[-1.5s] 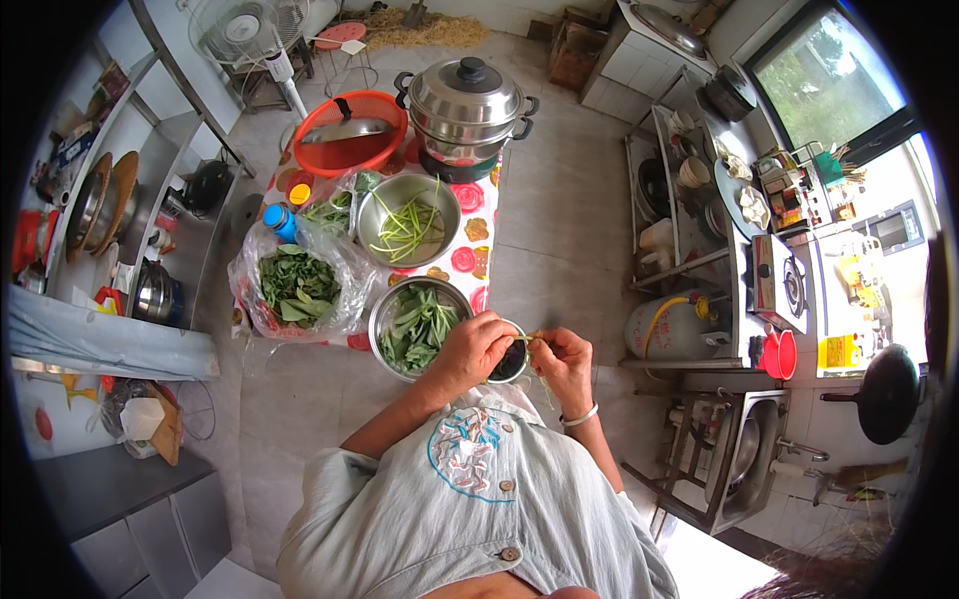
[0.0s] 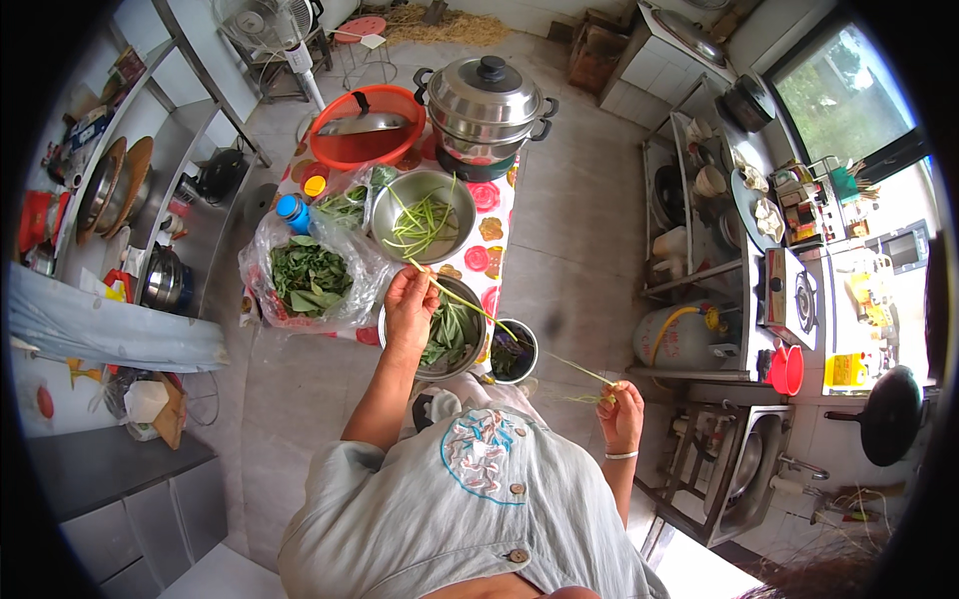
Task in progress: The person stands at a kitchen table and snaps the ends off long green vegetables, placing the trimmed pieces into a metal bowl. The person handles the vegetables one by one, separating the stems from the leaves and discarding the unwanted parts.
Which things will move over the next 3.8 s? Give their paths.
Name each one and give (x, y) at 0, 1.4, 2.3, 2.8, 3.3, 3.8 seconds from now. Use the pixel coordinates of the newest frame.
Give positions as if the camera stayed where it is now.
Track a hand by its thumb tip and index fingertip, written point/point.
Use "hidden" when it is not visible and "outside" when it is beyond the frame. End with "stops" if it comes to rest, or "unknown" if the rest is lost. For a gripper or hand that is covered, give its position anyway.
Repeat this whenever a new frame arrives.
left hand: (424, 274)/(426, 271) (306, 316)/(307, 316) (314, 289)/(306, 291) (311, 285)/(308, 277) (337, 284)/(327, 271) (331, 290)/(301, 286)
right hand: (617, 387)/(617, 387) (550, 364)/(549, 356) (544, 394)/(545, 389) (514, 400)/(515, 397) (520, 411)/(522, 411) (521, 411)/(528, 415)

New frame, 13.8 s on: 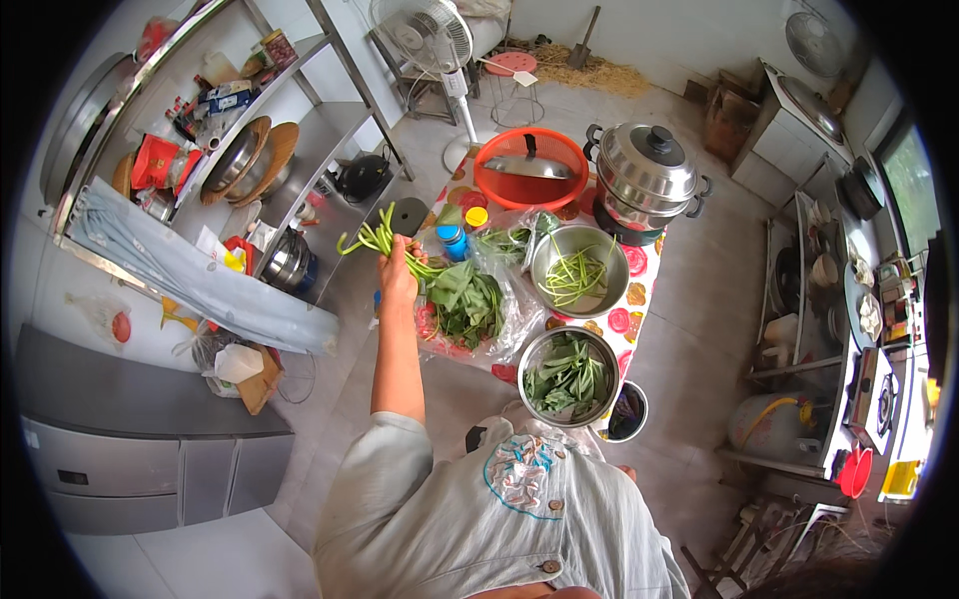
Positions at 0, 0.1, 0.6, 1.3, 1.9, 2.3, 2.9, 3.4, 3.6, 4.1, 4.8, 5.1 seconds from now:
bunch of leafy green stems: (426, 273) (422, 271) (496, 309) (477, 304) (507, 317) (558, 315) (565, 339) (578, 343) (578, 344) (576, 349) (570, 344) (570, 344)
left hand: (395, 236)/(404, 242) (385, 236)/(397, 241) (466, 267)/(479, 269) (405, 274)/(421, 261) (485, 266)/(487, 267) (573, 300)/(577, 300) (574, 316)/(582, 329) (574, 308)/(584, 311) (585, 316)/(595, 319) (587, 332)/(597, 342) (565, 307)/(577, 316) (563, 313)/(573, 328)

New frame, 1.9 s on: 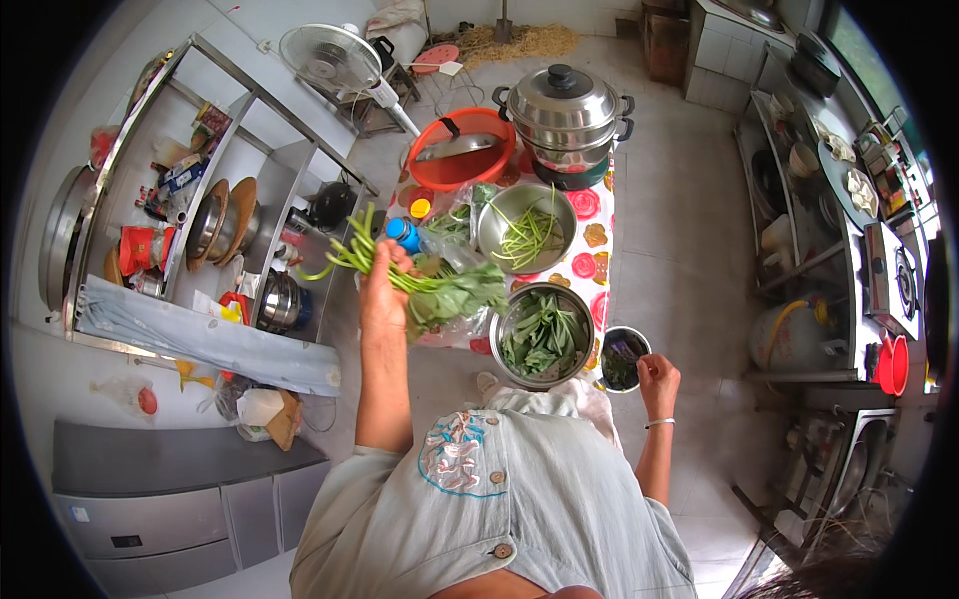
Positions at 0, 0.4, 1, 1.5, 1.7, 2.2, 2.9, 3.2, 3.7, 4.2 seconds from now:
bunch of leafy green stems: (420, 285) (460, 268) (483, 291) (485, 289) (488, 290) (496, 297) (484, 293) (487, 293) (484, 296) (483, 303)
left hand: (383, 245)/(390, 245) (469, 250)/(478, 249) (477, 265)/(492, 275) (472, 257)/(488, 258) (482, 261)/(499, 262) (495, 276)/(512, 284) (468, 259)/(486, 265) (469, 266)/(487, 277) (461, 260)/(478, 272) (444, 259)/(460, 279)
right hand: (641, 360)/(645, 360) (487, 303)/(495, 288) (558, 279)/(549, 283) (546, 317)/(555, 328) (519, 326)/(531, 323) (561, 294)/(558, 294) (528, 313)/(532, 304) (545, 303)/(547, 298) (549, 309)/(547, 296) (595, 285)/(588, 289)

